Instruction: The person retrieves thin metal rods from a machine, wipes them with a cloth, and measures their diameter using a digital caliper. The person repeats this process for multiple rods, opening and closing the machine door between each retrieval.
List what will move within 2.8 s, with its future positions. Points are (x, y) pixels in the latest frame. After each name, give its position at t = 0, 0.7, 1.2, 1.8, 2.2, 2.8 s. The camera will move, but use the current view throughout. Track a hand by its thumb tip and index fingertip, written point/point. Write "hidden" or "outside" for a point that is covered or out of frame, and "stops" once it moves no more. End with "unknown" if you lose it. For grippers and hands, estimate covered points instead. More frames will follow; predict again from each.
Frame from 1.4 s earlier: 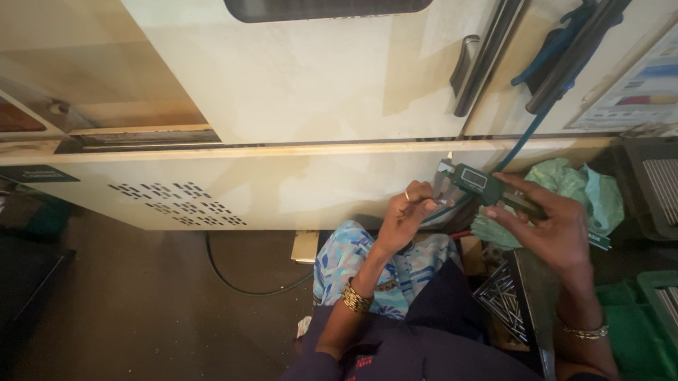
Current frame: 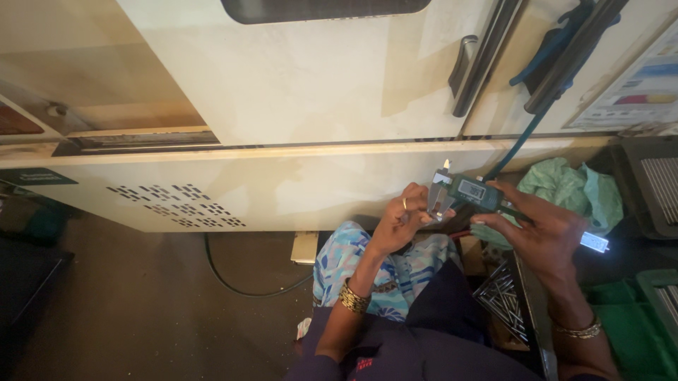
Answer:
left hand: (435, 217)/(447, 210) (431, 222)/(436, 218) (432, 225)/(432, 220) (434, 225)/(434, 222) (433, 224)/(434, 220) (429, 225)/(429, 220)

